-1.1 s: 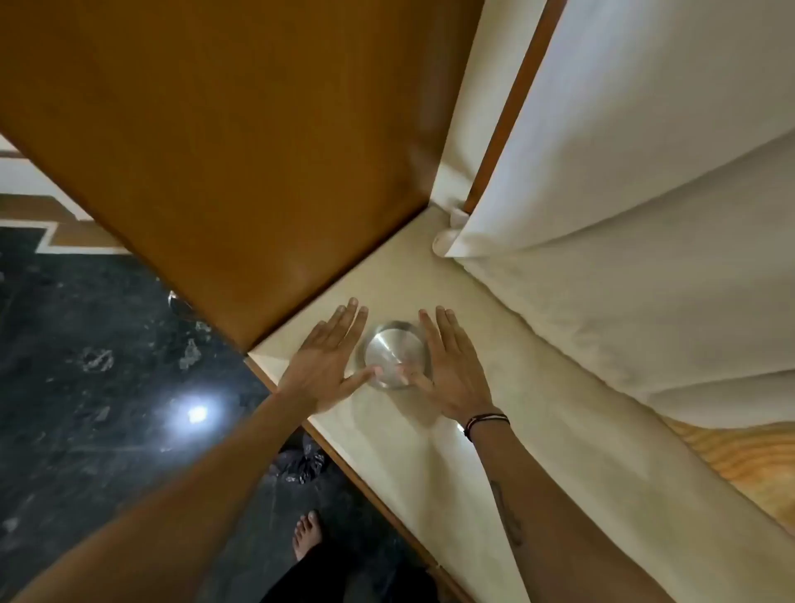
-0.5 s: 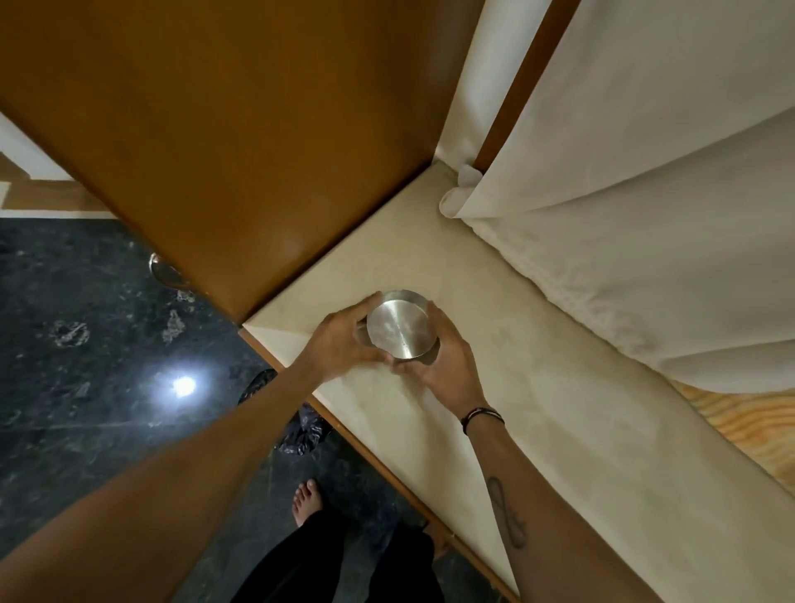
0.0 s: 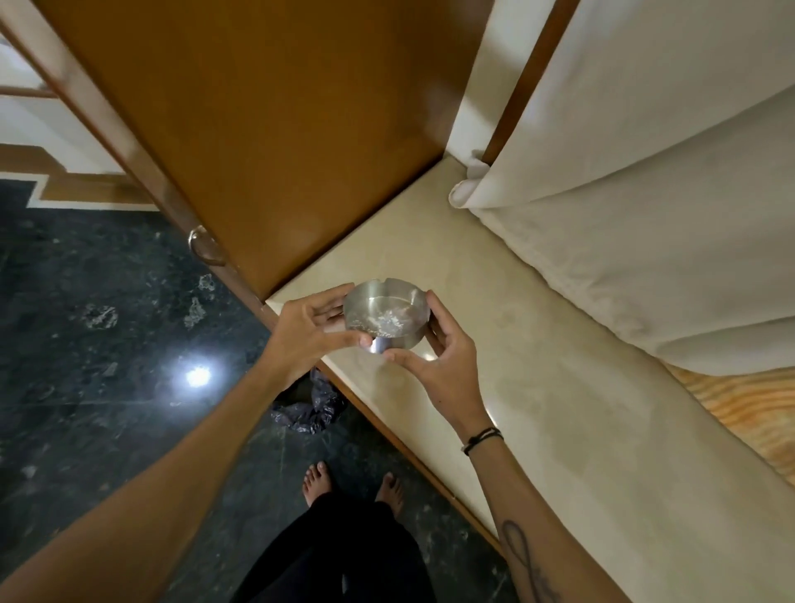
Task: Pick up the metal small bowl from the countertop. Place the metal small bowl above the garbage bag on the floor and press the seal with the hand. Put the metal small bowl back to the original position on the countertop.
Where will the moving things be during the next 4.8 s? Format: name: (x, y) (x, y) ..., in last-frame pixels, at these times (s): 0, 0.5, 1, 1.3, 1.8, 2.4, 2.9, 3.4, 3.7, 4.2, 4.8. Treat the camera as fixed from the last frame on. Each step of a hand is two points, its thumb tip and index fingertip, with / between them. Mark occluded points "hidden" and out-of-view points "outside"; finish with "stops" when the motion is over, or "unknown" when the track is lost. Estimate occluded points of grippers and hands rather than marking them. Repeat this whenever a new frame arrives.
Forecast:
small round steel bowl: (386, 315) (244, 407) (279, 395) (294, 383) (300, 382) hidden hidden hidden (302, 383) (224, 378) (240, 207)
left hand: (368, 346)/(360, 286) (216, 406)/(225, 390) (263, 383)/(271, 385) (282, 359)/(285, 369) (283, 361)/(293, 373) unknown
right hand: (384, 357)/(424, 297) (264, 425)/(273, 379) (291, 391)/(297, 380) (303, 367)/(305, 368) (299, 390)/(304, 358) (293, 418)/(292, 375) (297, 409)/(291, 381) (297, 416)/(292, 377) (275, 415)/(288, 367) (218, 335)/(251, 339) (221, 226)/(300, 150)

